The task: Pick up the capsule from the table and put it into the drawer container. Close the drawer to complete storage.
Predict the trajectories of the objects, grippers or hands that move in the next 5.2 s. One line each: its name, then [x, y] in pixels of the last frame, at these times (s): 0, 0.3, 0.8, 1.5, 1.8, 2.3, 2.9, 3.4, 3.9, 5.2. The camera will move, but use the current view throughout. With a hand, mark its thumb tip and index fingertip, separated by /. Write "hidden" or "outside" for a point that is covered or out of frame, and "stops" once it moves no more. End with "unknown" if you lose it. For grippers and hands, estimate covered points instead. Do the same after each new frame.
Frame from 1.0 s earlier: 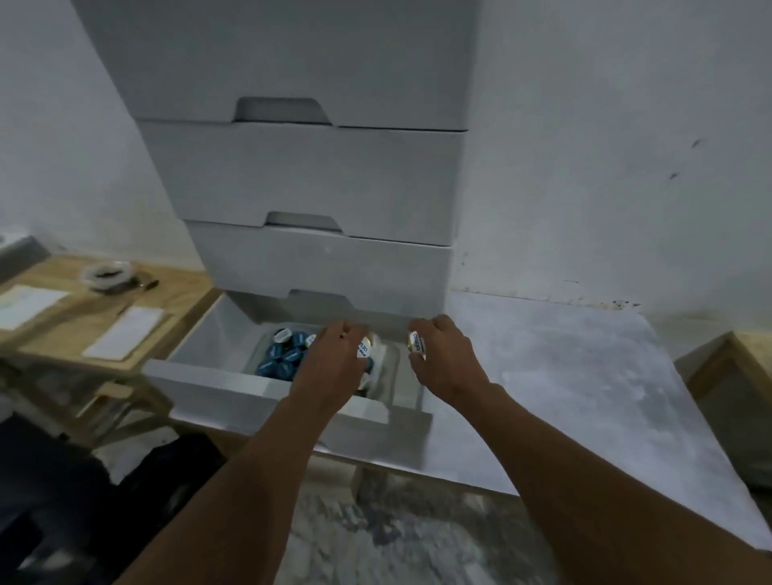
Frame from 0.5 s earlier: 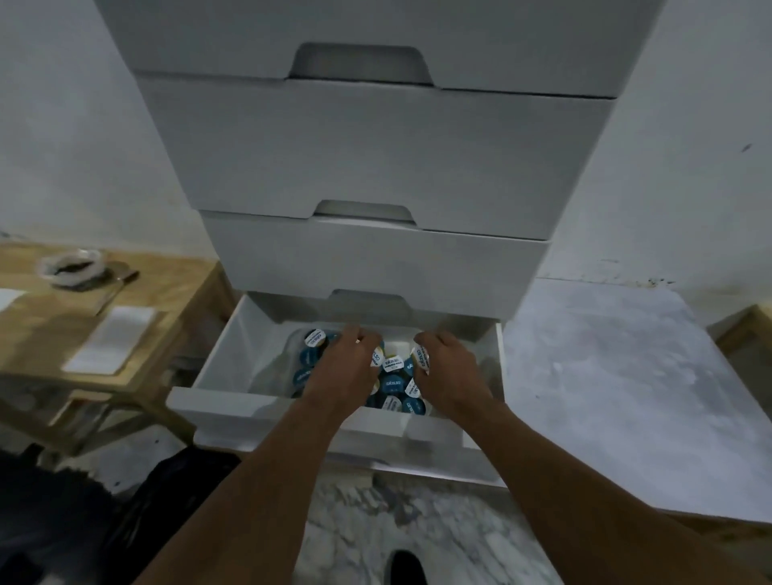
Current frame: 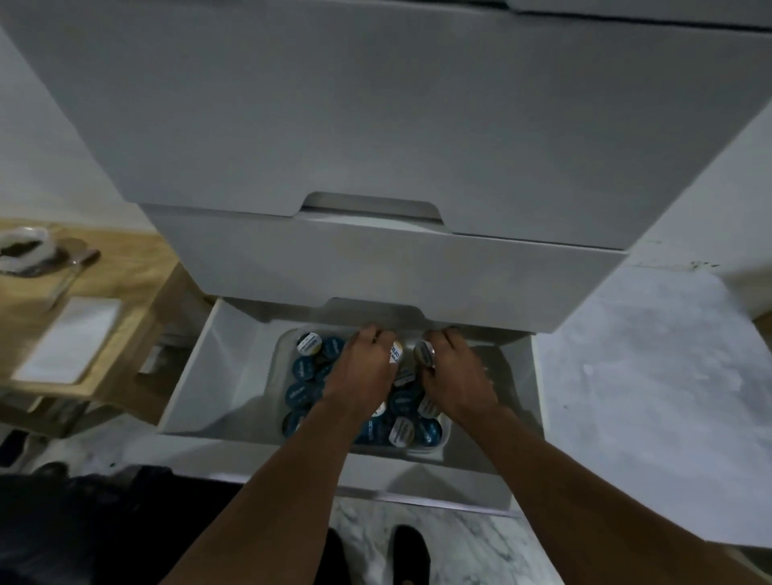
white plastic drawer: [352, 413] [352, 413] [352, 413] [352, 413] [352, 413] [352, 413] [352, 413] [352, 413] [351, 422] [366, 338]
left hand: [393, 356]/[394, 329] [393, 353]/[400, 330] [390, 354]/[403, 333] [393, 353]/[397, 344] [393, 354]/[399, 344] [388, 358]/[389, 348] [318, 435]/[324, 409] [274, 577]/[276, 509] [292, 512]/[263, 448] [343, 367]/[308, 315]
right hand: [425, 366]/[425, 336] [425, 363]/[428, 332] [430, 362]/[425, 338] [436, 363]/[426, 353] [436, 363]/[427, 351] [433, 357]/[431, 345] [391, 443]/[401, 416] [337, 571]/[374, 510] [340, 518]/[391, 474] [369, 368]/[408, 324]

